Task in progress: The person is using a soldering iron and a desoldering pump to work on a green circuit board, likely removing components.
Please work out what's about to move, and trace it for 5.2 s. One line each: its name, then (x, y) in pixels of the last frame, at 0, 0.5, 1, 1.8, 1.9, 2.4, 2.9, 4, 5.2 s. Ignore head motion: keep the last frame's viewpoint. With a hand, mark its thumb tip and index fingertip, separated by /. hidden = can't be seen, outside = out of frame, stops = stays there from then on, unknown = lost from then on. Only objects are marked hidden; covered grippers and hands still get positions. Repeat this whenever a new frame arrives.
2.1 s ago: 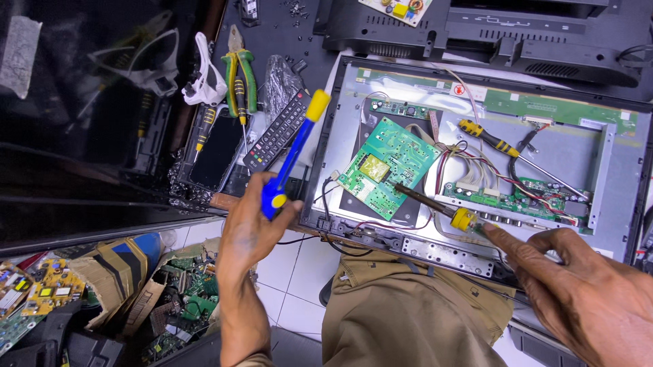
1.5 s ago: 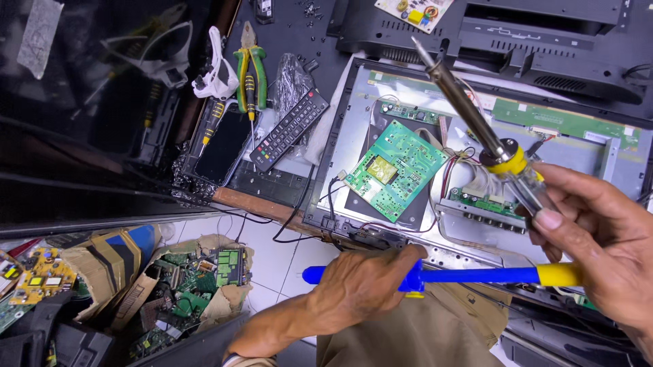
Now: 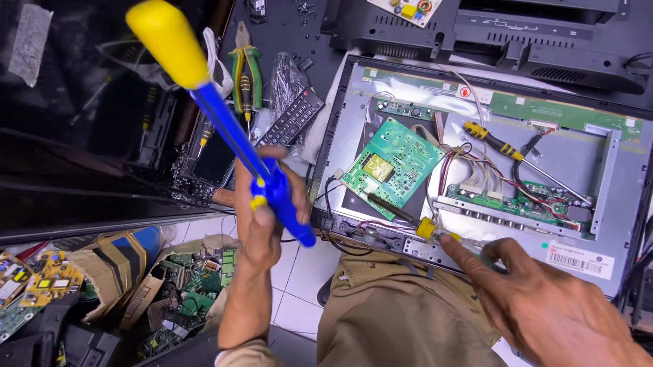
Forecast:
blue and yellow desoldering pump: (250, 161) (261, 124) (260, 151) (265, 145) stops
left hand: (263, 211)/(282, 157) (292, 164)/(287, 107) (293, 191)/(289, 132) (298, 185)/(293, 129) stops

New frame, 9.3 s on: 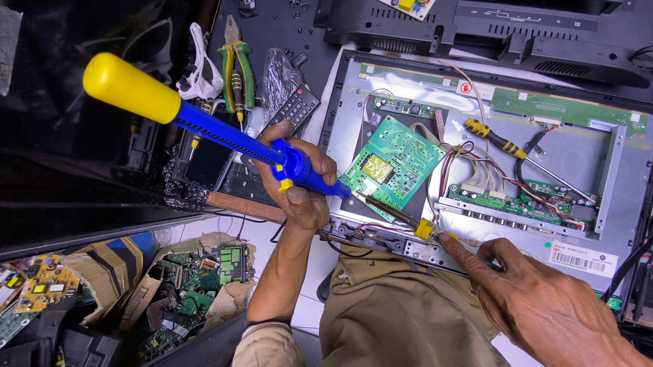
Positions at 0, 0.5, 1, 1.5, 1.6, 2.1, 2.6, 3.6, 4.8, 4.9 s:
blue and yellow desoldering pump: (259, 150) (258, 149) (255, 152) (237, 183) (230, 196) (223, 211) (225, 206) stops
left hand: (295, 191)/(285, 131) (292, 191)/(284, 130) (290, 193)/(281, 132) (276, 224)/(266, 155) (264, 231)/(255, 165) (263, 241)/(241, 178) (265, 235)/(249, 172) stops
right hand: (485, 295)/(449, 239) (482, 294)/(450, 238) (474, 296)/(447, 238) (466, 287)/(441, 238) (467, 285)/(443, 239) (469, 282)/(447, 236) (470, 281)/(445, 235) (467, 282)/(442, 235) (463, 274)/(440, 229) (463, 276)/(440, 232)

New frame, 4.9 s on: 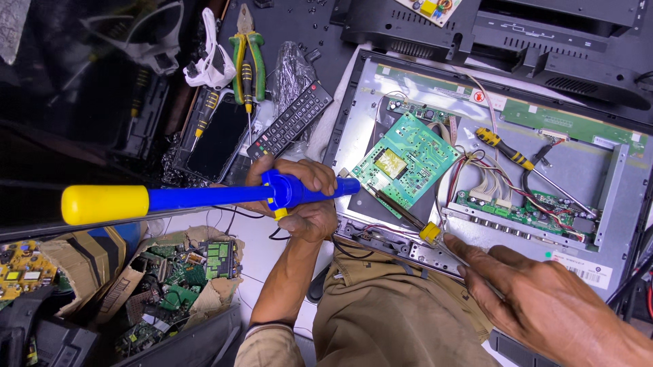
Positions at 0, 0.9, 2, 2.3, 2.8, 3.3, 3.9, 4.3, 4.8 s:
soldering iron with yellow collar: (430, 232) (428, 233) (432, 229) (444, 235) (439, 237) (430, 234) stops
left hand: (287, 229)/(267, 163) (283, 236)/(264, 164) (279, 222)/(267, 158) (290, 230)/(274, 164) (272, 237)/(265, 171) (282, 234)/(267, 167) (285, 232)/(270, 165) stops
right hand: (470, 282)/(448, 237) (472, 285)/(448, 237) (474, 280)/(451, 235) (486, 288)/(464, 237) (483, 290)/(462, 235) (475, 286)/(446, 235) (474, 288)/(448, 242) (473, 282)/(452, 243) (473, 283)/(449, 237)

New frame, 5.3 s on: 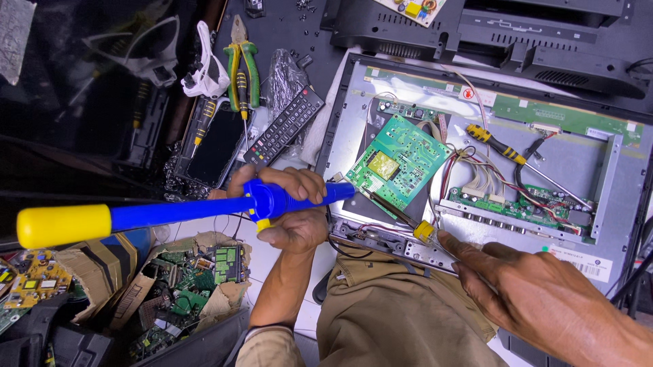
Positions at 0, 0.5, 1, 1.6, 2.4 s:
blue and yellow desoldering pump: (219, 207) (237, 181) (254, 193) (332, 134) (348, 136)
soldering iron with yellow collar: (423, 231) (424, 232) (453, 236) (479, 213) (497, 217)
left hand: (260, 244)/(251, 173) (275, 217)/(267, 151) (305, 220)/(293, 169) (360, 200)/(318, 154) (355, 192)/(335, 153)
right hand: (467, 280)/(444, 237) (467, 280)/(442, 235) (503, 293)/(472, 235) (518, 261)/(516, 203) (532, 271)/(536, 228)

